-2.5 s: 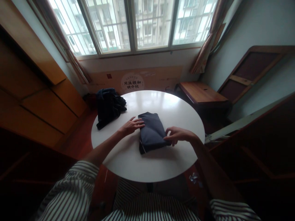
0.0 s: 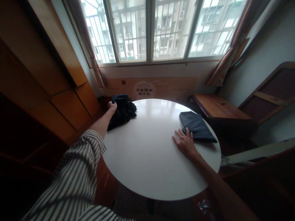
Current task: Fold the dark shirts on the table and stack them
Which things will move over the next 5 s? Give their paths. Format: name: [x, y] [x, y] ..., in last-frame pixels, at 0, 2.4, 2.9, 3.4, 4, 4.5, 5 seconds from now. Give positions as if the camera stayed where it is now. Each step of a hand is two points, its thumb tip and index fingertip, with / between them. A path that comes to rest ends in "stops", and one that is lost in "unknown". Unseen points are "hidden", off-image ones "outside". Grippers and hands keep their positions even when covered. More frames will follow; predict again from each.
navy button-up shirt: [118, 107] [154, 135] [147, 134] [148, 134] [150, 150] [159, 151] [165, 150]
left hand: [115, 100]/[113, 100] [148, 125]/[148, 119] [135, 123]/[137, 124] unknown
right hand: [174, 137]/[175, 131] [169, 130]/[167, 127] [179, 127]/[180, 130] [193, 128]/[196, 135] [162, 145]/[159, 138] [160, 134]/[158, 133] unknown

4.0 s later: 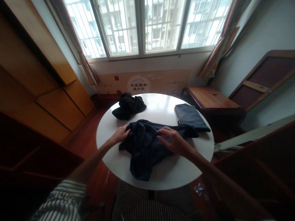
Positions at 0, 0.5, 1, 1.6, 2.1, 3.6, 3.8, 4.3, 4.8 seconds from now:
navy button-up shirt: [147, 144] [156, 145] [161, 143] [157, 144] [157, 148] [151, 126] [156, 111] [156, 118] [155, 133]
left hand: [132, 129]/[132, 128] [140, 130]/[138, 117] [134, 122]/[135, 126] [138, 128]/[137, 134] [137, 137]/[136, 139] [118, 95]/[118, 100] [128, 84]/[128, 87] [137, 139]/[139, 130] [118, 155]/[124, 155]
right hand: [159, 139]/[155, 132] [156, 128]/[154, 127] unknown

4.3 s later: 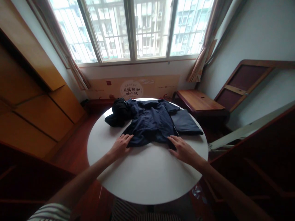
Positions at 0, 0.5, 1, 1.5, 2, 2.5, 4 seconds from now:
navy button-up shirt: [151, 123] [150, 138] [149, 150] [149, 150] [149, 150] [149, 150] [150, 146]
crumpled black garment: [118, 113] [118, 113] [118, 113] [118, 111] [111, 114] [110, 115] [105, 116]
left hand: [132, 146]/[134, 136] [112, 167]/[119, 166] [125, 122]/[129, 119] [129, 113]/[128, 108] [119, 114]/[120, 112] [124, 114]/[122, 108] [130, 110]/[132, 107]
right hand: [170, 148]/[166, 139] [200, 163]/[195, 167] [150, 140]/[146, 138] [141, 139]/[140, 131] unknown

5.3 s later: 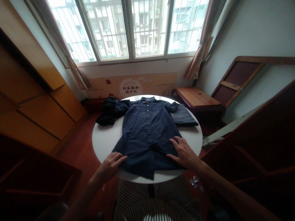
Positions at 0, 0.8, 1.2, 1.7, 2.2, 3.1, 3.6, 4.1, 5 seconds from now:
navy button-up shirt: [149, 135] [149, 137] [150, 137] [149, 138] [150, 139] [150, 143] [151, 144] [151, 144] [150, 141]
left hand: [118, 162]/[127, 158] [115, 164]/[127, 153] [106, 158]/[109, 148] [103, 165]/[104, 166] [111, 168]/[111, 176] [153, 126]/[150, 129] stops
right hand: [168, 154]/[169, 142] [195, 168]/[177, 155] [200, 161]/[188, 159] [207, 166]/[190, 157] [174, 176]/[167, 174] [170, 102]/[173, 102] [180, 103]/[185, 101] [181, 95]/[184, 94] [173, 124]/[173, 128]

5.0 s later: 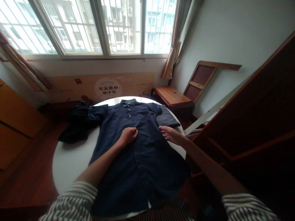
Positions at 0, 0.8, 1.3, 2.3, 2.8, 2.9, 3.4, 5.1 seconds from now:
left hand: [137, 131]/[135, 136] [138, 131]/[135, 136] [138, 132]/[135, 136] [138, 132]/[136, 136] [139, 134]/[136, 137] [141, 152]/[137, 153] [110, 208]/[120, 200] [84, 199]/[99, 193]
right hand: [158, 128]/[158, 132] [154, 108]/[155, 109] [156, 107]/[157, 106] [163, 104]/[166, 100] [165, 129]/[163, 126] [164, 171]/[158, 159] [177, 180]/[168, 182] unknown

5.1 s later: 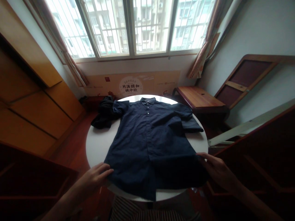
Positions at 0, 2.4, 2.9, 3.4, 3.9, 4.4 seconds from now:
left hand: [104, 173]/[115, 173] [104, 178]/[106, 173] [148, 126]/[148, 122] [149, 129]/[149, 124] stops

